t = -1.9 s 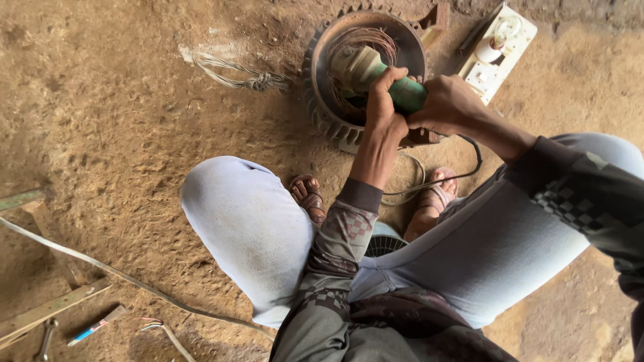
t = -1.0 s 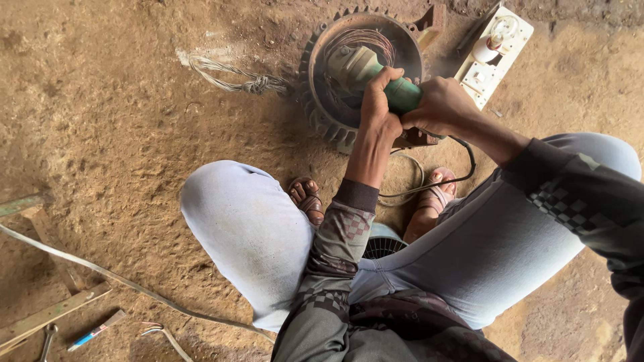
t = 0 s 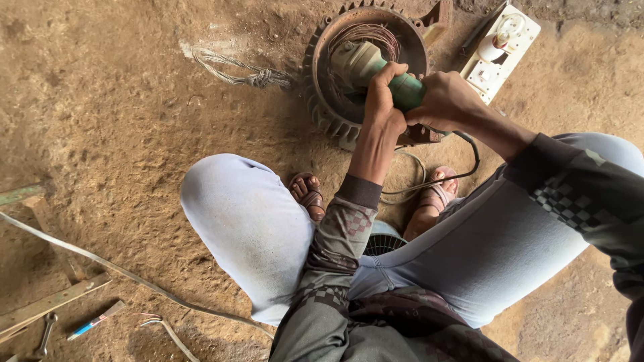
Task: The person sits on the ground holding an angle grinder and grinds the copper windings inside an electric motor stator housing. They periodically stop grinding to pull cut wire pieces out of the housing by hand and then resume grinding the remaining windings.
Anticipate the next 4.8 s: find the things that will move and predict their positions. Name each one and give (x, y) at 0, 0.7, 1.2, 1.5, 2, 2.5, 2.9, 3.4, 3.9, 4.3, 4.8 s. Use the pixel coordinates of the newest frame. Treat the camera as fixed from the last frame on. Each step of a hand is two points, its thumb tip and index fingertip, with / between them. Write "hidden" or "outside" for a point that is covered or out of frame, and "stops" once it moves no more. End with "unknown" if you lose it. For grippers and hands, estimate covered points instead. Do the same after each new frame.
green angle grinder: (393, 82) (393, 83) (394, 81) (393, 81) (394, 79) (397, 77) (418, 75) (437, 75) (455, 67) (433, 72) (431, 72)
left hand: (403, 66)/(402, 69) (403, 65)/(403, 68) (404, 65)/(403, 70) (405, 62)/(403, 66) (408, 62)/(406, 64) (409, 54)/(410, 59) (409, 43)/(420, 60) (401, 58)/(430, 55) (449, 54)/(456, 53) (464, 103)/(451, 87) (460, 107)/(448, 80)
right hand: (407, 120)/(426, 103) (403, 122)/(423, 103) (401, 122)/(430, 91) (401, 118)/(433, 89) (401, 117)/(434, 89) (400, 117)/(431, 79) (424, 119)/(443, 88) (438, 121)/(457, 99) (447, 125)/(450, 79) (420, 136)/(426, 96) (504, 26)/(489, 37)

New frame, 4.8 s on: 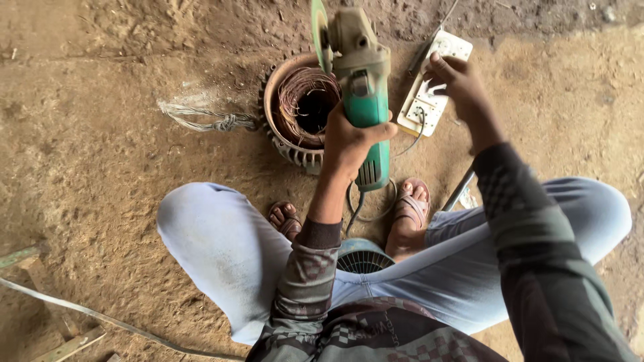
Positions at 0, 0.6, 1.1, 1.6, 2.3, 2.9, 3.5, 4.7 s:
green angle grinder: (364, 101) (364, 107) (358, 110) (360, 110) (302, 128) (230, 113) stops
clump of cut copper wire: (304, 78) (304, 78) (304, 78) (304, 78) (300, 83) (297, 88) (303, 93) (312, 85)
left hand: (394, 127)/(382, 105) (392, 131)/(378, 118) (384, 135)/(367, 119) (384, 134)/(364, 116) (329, 155)/(317, 141) (261, 138)/(243, 129) (264, 137)/(245, 122) (269, 135)/(253, 123)
right hand: (431, 53)/(425, 62) (408, 57)/(394, 79) (439, 110)/(426, 83) (430, 97)/(418, 85) (416, 101)/(410, 93) (315, 100)/(291, 66) (317, 97)/(310, 85) (337, 80)/(328, 75)

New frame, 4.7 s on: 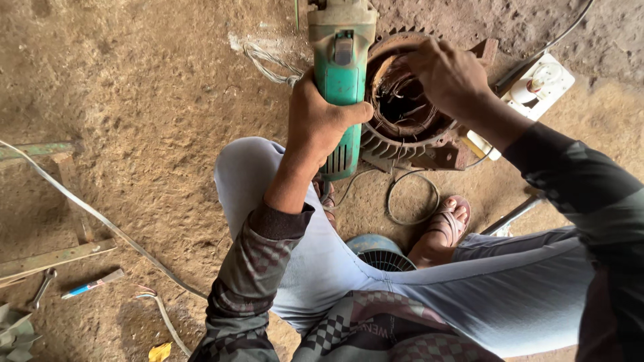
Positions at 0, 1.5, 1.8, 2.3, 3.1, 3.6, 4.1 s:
clump of cut copper wire: (409, 68) (451, 37) (490, 18) hidden hidden hidden hidden
left hand: (368, 110)/(352, 91) (374, 106)/(359, 87) (374, 107)/(359, 86) (371, 109)/(359, 92) (377, 109)/(368, 94) (371, 109)/(361, 95) (366, 108)/(357, 93)
right hand: (431, 71)/(421, 63) (470, 35)/(464, 36) outside/(510, 5) (403, 86)/(419, 63) (395, 101)/(418, 80) (404, 102)/(409, 97) (406, 100)/(408, 101)

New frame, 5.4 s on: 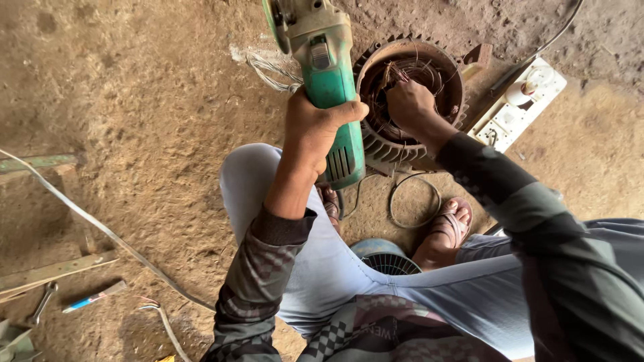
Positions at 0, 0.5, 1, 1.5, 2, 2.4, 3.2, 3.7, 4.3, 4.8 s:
green angle grinder: (327, 82) (333, 83) (334, 88) (334, 91) (332, 85) (334, 86) (356, 83) (344, 84) (350, 70) (343, 72)
left hand: (362, 108)/(354, 97) (366, 111)/(358, 97) (368, 117)/(359, 104) (370, 120)/(359, 105) (366, 115)/(353, 100) (368, 114)/(357, 98) (388, 115)/(379, 100) (378, 110)/(368, 96) (383, 95)/(377, 85) (375, 100)/(367, 90)
right hand: (397, 101)/(405, 105) (394, 101)/(393, 92) (413, 107)/(413, 101) (402, 121)/(405, 122) (408, 131)/(394, 129) (427, 126)/(432, 86) (404, 102)/(410, 87) (407, 136)/(398, 126) (407, 115)/(387, 111) (399, 70)/(406, 54)

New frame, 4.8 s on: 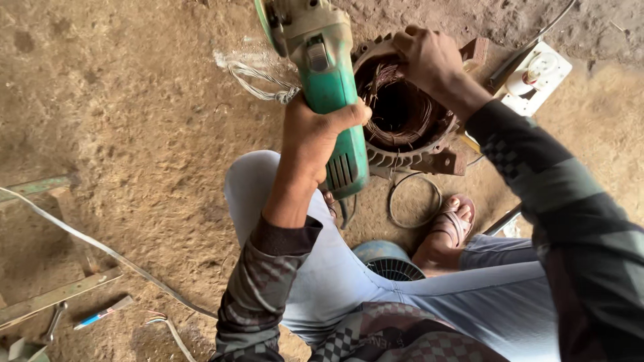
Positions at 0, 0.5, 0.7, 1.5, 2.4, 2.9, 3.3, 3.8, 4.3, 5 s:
green angle grinder: (327, 82) (320, 82) (310, 82) (314, 83) (316, 84) (314, 88) (306, 85) (305, 87) (305, 98) (306, 97)
left hand: (362, 111)/(354, 100) (357, 107)/(350, 98) (347, 109)/(340, 98) (350, 108)/(345, 100) (352, 109)/(344, 101) (349, 111)/(342, 105) (343, 108)/(336, 100) (342, 111)/(335, 103) (339, 122)/(331, 108) (339, 118)/(329, 106)
right hand: (391, 64)/(398, 46) (375, 84)/(364, 76) (422, 48)/(409, 37) (386, 92)/(375, 78) (370, 97)/(375, 106) (375, 98)/(379, 104) (422, 5)/(415, 10) (438, 39)/(441, 31) (468, 59)/(473, 53) (466, 52)/(476, 45)

